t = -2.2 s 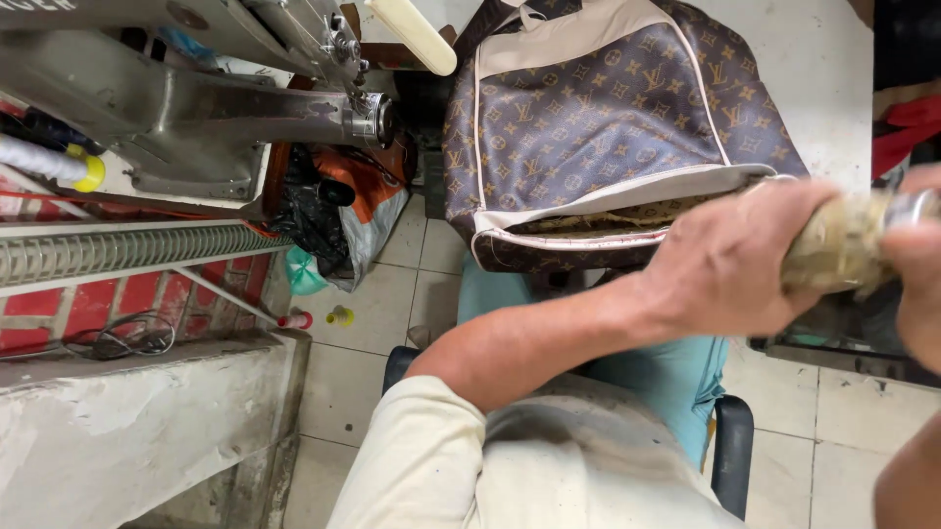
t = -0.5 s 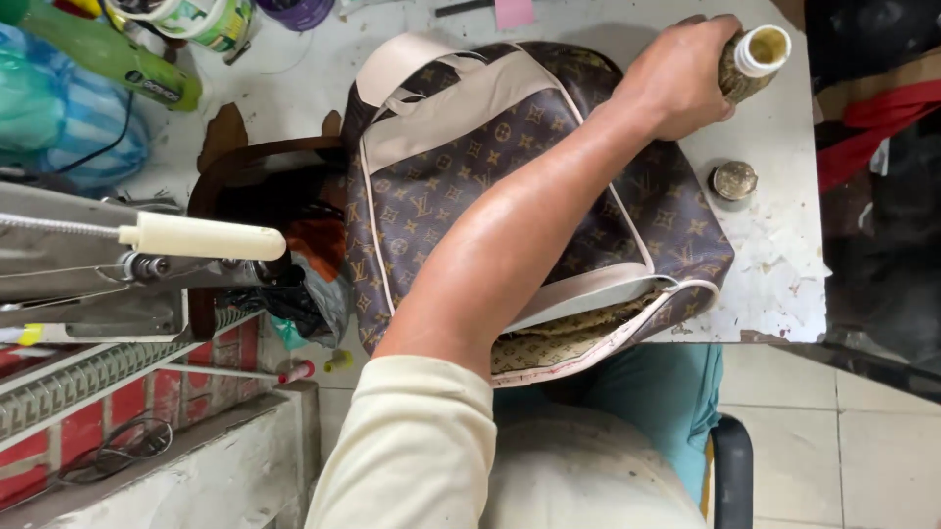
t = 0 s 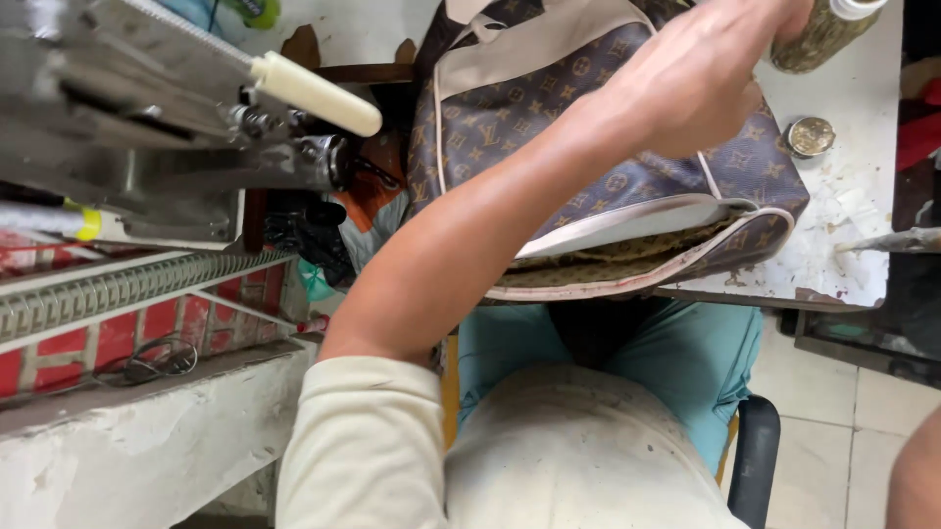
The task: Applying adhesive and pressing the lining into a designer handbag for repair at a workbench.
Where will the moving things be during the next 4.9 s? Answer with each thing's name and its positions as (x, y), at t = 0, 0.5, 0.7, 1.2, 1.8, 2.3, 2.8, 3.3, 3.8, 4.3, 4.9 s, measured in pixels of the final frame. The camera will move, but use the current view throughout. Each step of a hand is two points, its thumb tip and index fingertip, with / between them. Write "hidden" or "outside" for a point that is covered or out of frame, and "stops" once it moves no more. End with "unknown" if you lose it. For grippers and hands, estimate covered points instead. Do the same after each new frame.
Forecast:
brown monogram handbag: (588, 147) (579, 140) (575, 139) (598, 160) (598, 177) (598, 177) (598, 177) (598, 177) (598, 177) (606, 162) (587, 168)
glue bottle with white neck: (820, 29) (820, 29) (820, 29) (820, 29) (820, 29) (838, 13) (834, 16) (831, 17) (821, 28) stops
wooden-handled glue brush: hidden hidden (613, 374) (689, 401) outside outside outside outside outside (931, 248) (925, 285)
left hand: (722, 80)/(789, 27) (574, 218)/(618, 234) (597, 223)/(633, 235) (658, 238)/(664, 242) (758, 123)/(778, 42) (829, 43)/outside (820, 53)/outside (820, 54)/outside (816, 82)/outside (677, 314)/(642, 281) (643, 306)/(644, 289)

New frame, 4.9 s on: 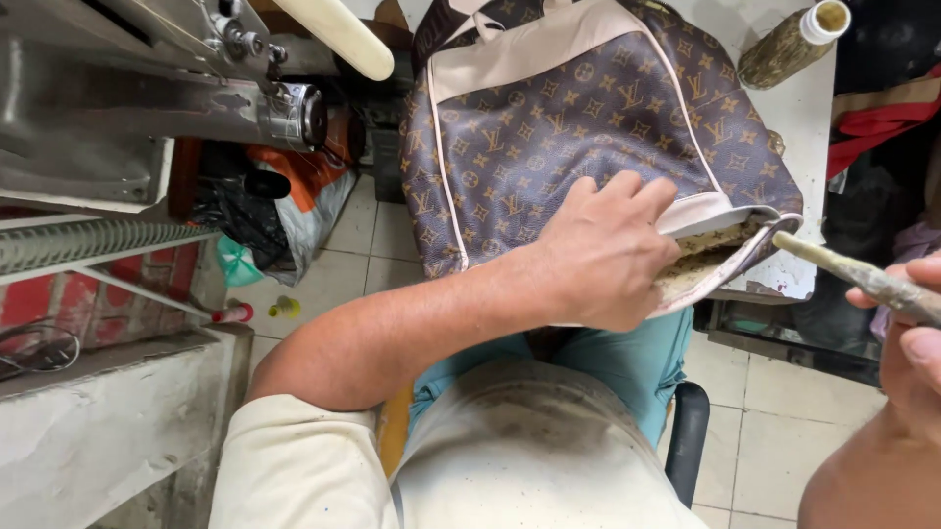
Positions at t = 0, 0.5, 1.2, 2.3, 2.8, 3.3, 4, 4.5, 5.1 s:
brown monogram handbag: (588, 147) (588, 152) (578, 144) (577, 152) (565, 147) (548, 156) (561, 154) (602, 156) (603, 156)
wooden-handled glue brush: (870, 279) (817, 283) (803, 288) (724, 351) (798, 320) (800, 284) (732, 326) (739, 309) (716, 309)
left hand: (653, 286)/(648, 271) (623, 264)/(617, 267) (641, 286)/(646, 275) (613, 260)/(600, 267) (604, 261)/(602, 259) (601, 268)/(605, 250) (597, 242)/(603, 242) (578, 277)/(569, 286) (556, 277)/(552, 281)
right hand: (917, 336)/(917, 271) (837, 313)/(849, 290) (767, 286)/(768, 276) (671, 314)/(690, 301) (754, 280)/(750, 264) (760, 265)/(736, 260) (681, 304)/(697, 283) (704, 307)/(719, 291) (696, 313)/(696, 297)

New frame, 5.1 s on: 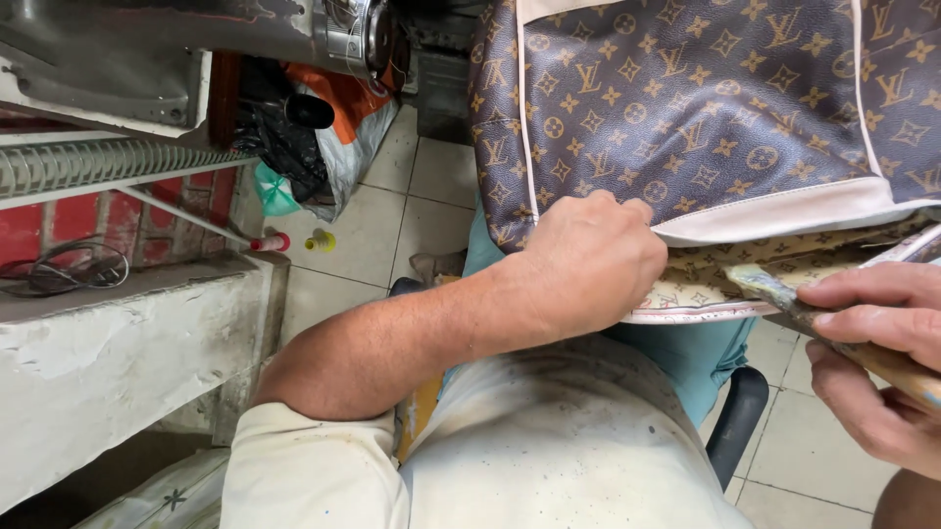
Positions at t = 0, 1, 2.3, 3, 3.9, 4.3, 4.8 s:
brown monogram handbag: (713, 118) (711, 124) (705, 115) (678, 124) (701, 116) stops
wooden-handled glue brush: (850, 338) (885, 349) (914, 361) (828, 388) (849, 409) outside (782, 406)
left hand: (637, 266)/(629, 268) (630, 276)/(616, 279) (607, 280)/(605, 280) (611, 270)/(601, 282) (602, 276)/(596, 279) (597, 273)/(591, 278) (604, 267)/(595, 277)
right hand: (817, 336)/(827, 321) (819, 335)/(865, 321) (818, 304)/(862, 300) (780, 332)/(771, 346) (776, 357)/(783, 350) (890, 318)/(889, 320) (724, 354)/(748, 348)

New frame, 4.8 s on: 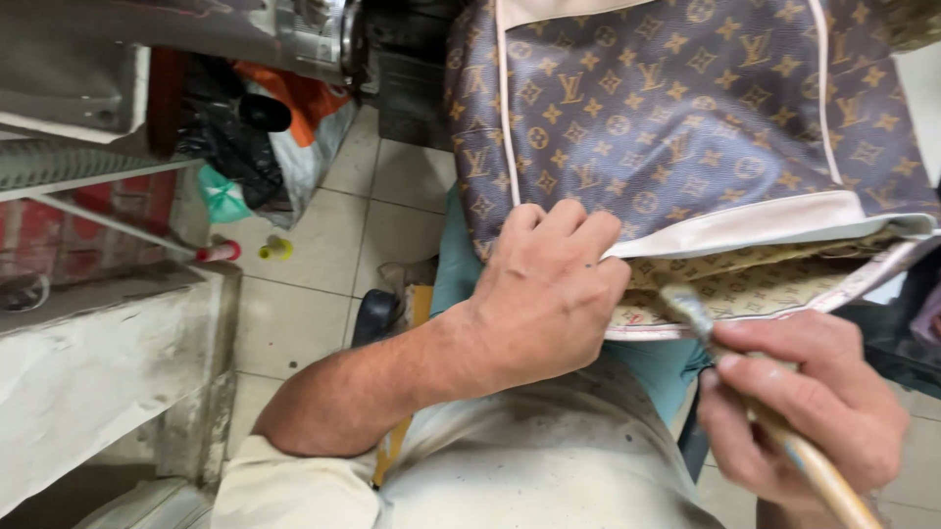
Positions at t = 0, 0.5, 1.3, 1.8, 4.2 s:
brown monogram handbag: (684, 132) (643, 150) (650, 163) (763, 196) (715, 149)
wooden-handled glue brush: (772, 419) (738, 354) (738, 322) (800, 439) (927, 297)
left hand: (593, 284)/(585, 294) (586, 287)/(585, 287) (593, 281)/(593, 284) (704, 305)/(754, 288) (824, 174)/(826, 193)
right hand: (713, 368)/(737, 362) (725, 371)/(746, 358) (773, 353)/(759, 300) (833, 385)/(811, 394) (910, 307)/outside

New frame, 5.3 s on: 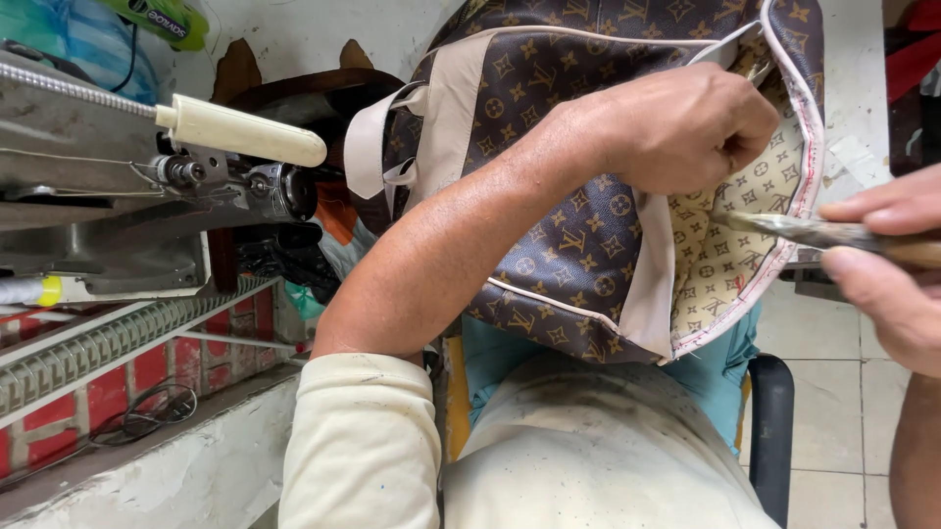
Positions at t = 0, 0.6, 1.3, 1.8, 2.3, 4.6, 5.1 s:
brown monogram handbag: (603, 173) (607, 169) (595, 173) (597, 174) (564, 175) (558, 193) (596, 180)
wooden-handled glue brush: (845, 238) (883, 269) (831, 252) (832, 280) outside outside outside
left hand: (700, 153)/(712, 165) (719, 150)/(715, 180) (688, 167)/(702, 183) (693, 164)/(703, 180) (684, 165)/(696, 177) (691, 192)/(663, 204) (705, 188)/(711, 202)
right hand: (839, 250)/(874, 212) (828, 273)/(879, 240) (796, 283)/(802, 275) (776, 291)/(779, 283) outside outside unknown

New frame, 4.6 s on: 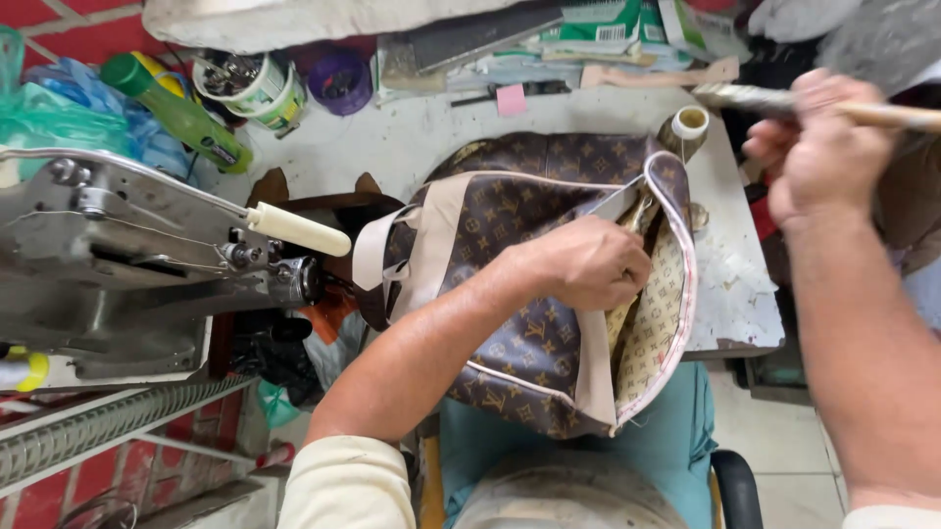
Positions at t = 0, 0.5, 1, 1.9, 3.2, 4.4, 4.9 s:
brown monogram handbag: (529, 282) (560, 278) (555, 277) (558, 282) (546, 272) (546, 277) (554, 276)
wooden-handled glue brush: (823, 107) (792, 222) (763, 326) (737, 349) hidden (772, 240) hidden
left hand: (627, 281)/(609, 290) (644, 283)/(651, 295) (633, 282)/(650, 286) (622, 287)/(630, 286) (614, 270)/(638, 272) (619, 341)/(627, 334) (638, 308)/(620, 323)

